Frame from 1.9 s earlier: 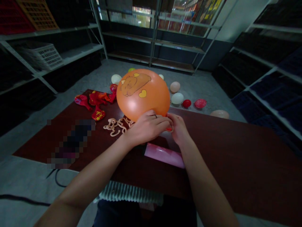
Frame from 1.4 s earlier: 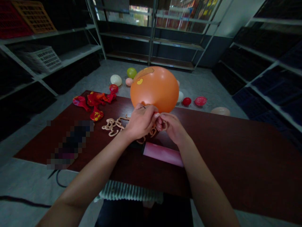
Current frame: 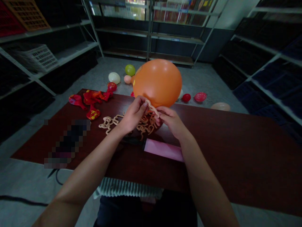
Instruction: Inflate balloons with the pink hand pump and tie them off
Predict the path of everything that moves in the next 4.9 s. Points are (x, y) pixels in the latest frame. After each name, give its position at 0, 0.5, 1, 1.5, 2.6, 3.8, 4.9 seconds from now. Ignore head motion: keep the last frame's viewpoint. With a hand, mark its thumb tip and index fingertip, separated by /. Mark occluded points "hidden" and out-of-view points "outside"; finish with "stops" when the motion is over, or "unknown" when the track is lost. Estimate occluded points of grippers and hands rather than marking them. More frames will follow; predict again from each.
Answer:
orange balloon with bear print: (158, 83) (159, 83) (153, 84) (153, 83) (155, 83) (155, 81) (175, 76)
beige balloon tying tool: (153, 109) (161, 118) (157, 104) (150, 111) (157, 110) (156, 108) (149, 106)
left hand: (149, 102)/(148, 106) (160, 113)/(161, 113) (152, 107)/(149, 103) (148, 100)/(146, 113) (154, 108)/(155, 108) (155, 108)/(155, 105) (144, 94)/(141, 97)
right hand: (155, 114)/(154, 114) (159, 114)/(156, 113) (150, 113)/(151, 113) (154, 109)/(154, 113) (159, 108)/(156, 109) (157, 107)/(156, 108) (153, 109)/(151, 114)

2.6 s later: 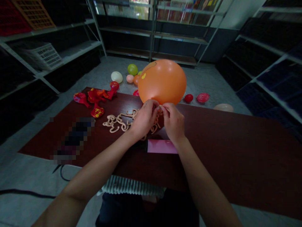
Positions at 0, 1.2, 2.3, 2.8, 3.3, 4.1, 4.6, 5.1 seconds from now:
orange balloon with bear print: (162, 82) (162, 80) (182, 77) (171, 80) hidden (137, 24) (97, 90) (97, 90)
pink hand pump: (159, 146) (159, 146) (159, 146) (159, 146) (159, 146) (159, 146) (151, 151) (158, 136)
beige balloon tying tool: (160, 109) (159, 107) (153, 105) (152, 106) (153, 108) hidden hidden hidden
left hand: (157, 108)/(158, 107) (159, 107)/(159, 104) (148, 93)/(145, 96) (140, 89)/(145, 100) (142, 91)/(146, 103) (129, 81)/(130, 75) (107, 101)/(109, 94) (117, 104)/(116, 97)
right hand: (162, 107)/(160, 109) (161, 106)/(160, 107) (156, 108)/(154, 113) (156, 110)/(156, 116) (156, 110)/(154, 113) (144, 120)/(143, 124) (148, 150)/(142, 142) (154, 125)/(151, 121)

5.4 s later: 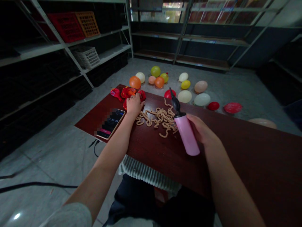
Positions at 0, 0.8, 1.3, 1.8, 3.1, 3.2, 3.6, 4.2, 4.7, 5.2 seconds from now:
pink hand pump: (185, 129) (188, 127) (193, 127) (202, 128) (188, 141) (188, 141) (187, 141) (189, 140) stops
red balloon with blue print: (141, 95) (145, 106) (151, 101) (184, 115) (163, 103) (163, 103) (162, 101) (168, 104) (171, 101) (173, 99)
left hand: (143, 102)/(140, 97) (144, 101)/(144, 100) (152, 94)/(151, 92) (187, 112)/(184, 111) (164, 94)/(166, 94) (166, 94)/(167, 95) (165, 95)/(167, 95) (173, 97)/(173, 99) (176, 99)/(177, 100) (179, 101)/(181, 103)
right hand: (183, 115)/(179, 115) (189, 112)/(179, 116) (194, 111)/(184, 114) (207, 110)/(190, 111) (182, 122)/(172, 125) (182, 122)/(172, 125) (181, 121)/(171, 125) (184, 120)/(172, 124) (186, 118)/(174, 123) (187, 118)/(175, 123)

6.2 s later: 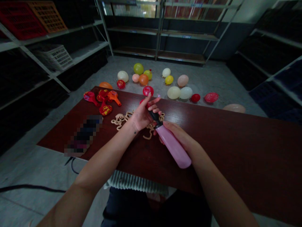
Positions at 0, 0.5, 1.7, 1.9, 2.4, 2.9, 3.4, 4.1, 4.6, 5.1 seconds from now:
pink hand pump: (170, 142) (156, 132) (159, 119) (157, 120) (155, 121) (153, 118) (160, 116) (156, 121) (156, 117) (158, 116)
red balloon with blue print: (143, 102) (125, 100) (104, 99) (104, 98) (115, 103) (107, 99) (90, 97) (111, 99) (107, 98) (98, 97)
left hand: (152, 91)/(159, 99) (135, 85)/(138, 98) (112, 85)/(116, 101) (116, 89)/(120, 102) (129, 97)/(133, 108) (117, 90)/(125, 103) (101, 86)/(111, 99) (126, 90)/(131, 107) (119, 88)/(126, 103) (110, 87)/(116, 101)
right hand: (161, 121)/(156, 129) (151, 139)/(150, 125) (168, 129)/(167, 121) (166, 129)/(167, 122) (163, 129)/(164, 123) (161, 126)/(163, 116) (171, 123)/(172, 115) (161, 129)/(165, 121) (161, 125)/(165, 117) (168, 122)/(171, 116)

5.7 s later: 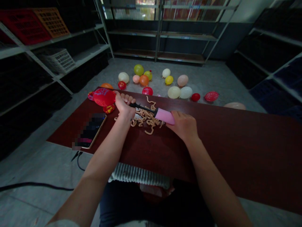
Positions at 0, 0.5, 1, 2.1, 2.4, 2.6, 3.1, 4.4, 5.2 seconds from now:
pink hand pump: (159, 114) (154, 115) (160, 113) (156, 116) (155, 114) (158, 114) (163, 113) (153, 113) (164, 113)
red balloon with blue print: (104, 97) (113, 96) (100, 97) (113, 97) (109, 97) (105, 97) (96, 96) (105, 95) (93, 98)
left hand: (117, 90)/(122, 100) (124, 90)/(131, 103) (113, 89)/(119, 98) (127, 92)/(132, 103) (123, 89)/(129, 101) (118, 87)/(124, 100) (111, 87)/(116, 97) (122, 87)/(128, 99) (113, 90)/(117, 97)
right hand: (168, 121)/(172, 116) (160, 122)/(163, 115) (170, 118)/(172, 112) (161, 123)/(165, 116) (160, 121)/(165, 114) (164, 120)/(169, 114) (171, 119)/(177, 113) (157, 120)/(163, 114) (171, 121)/(177, 114)

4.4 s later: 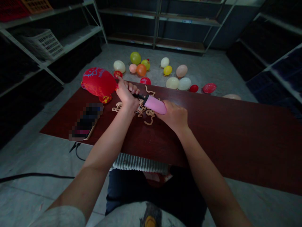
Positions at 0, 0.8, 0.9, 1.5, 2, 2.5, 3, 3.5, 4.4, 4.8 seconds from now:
pink hand pump: (152, 103) (164, 103) (164, 104) (156, 105) (161, 101) (163, 105) (157, 106) (155, 103) (162, 104) (154, 105)
red balloon with blue print: (100, 83) (87, 86) (88, 86) (103, 85) (85, 85) (83, 86) (99, 86) (96, 85) (85, 84) (97, 84)
left hand: (119, 74)/(125, 88) (109, 77)/(113, 86) (110, 77)/(115, 87) (124, 75)/(131, 91) (107, 76)/(112, 85) (106, 77)/(112, 86) (122, 73)/(129, 91) (120, 77)/(125, 88) (112, 76)/(117, 87) (125, 78)/(131, 91)
right hand: (156, 111)/(162, 104) (170, 111)/(177, 104) (170, 112)/(176, 105) (158, 113)/(164, 104) (169, 107)/(173, 101) (171, 111)/(176, 106) (161, 114)/(166, 106) (162, 110)/(167, 104) (170, 112)/(175, 106) (158, 113)/(164, 106)

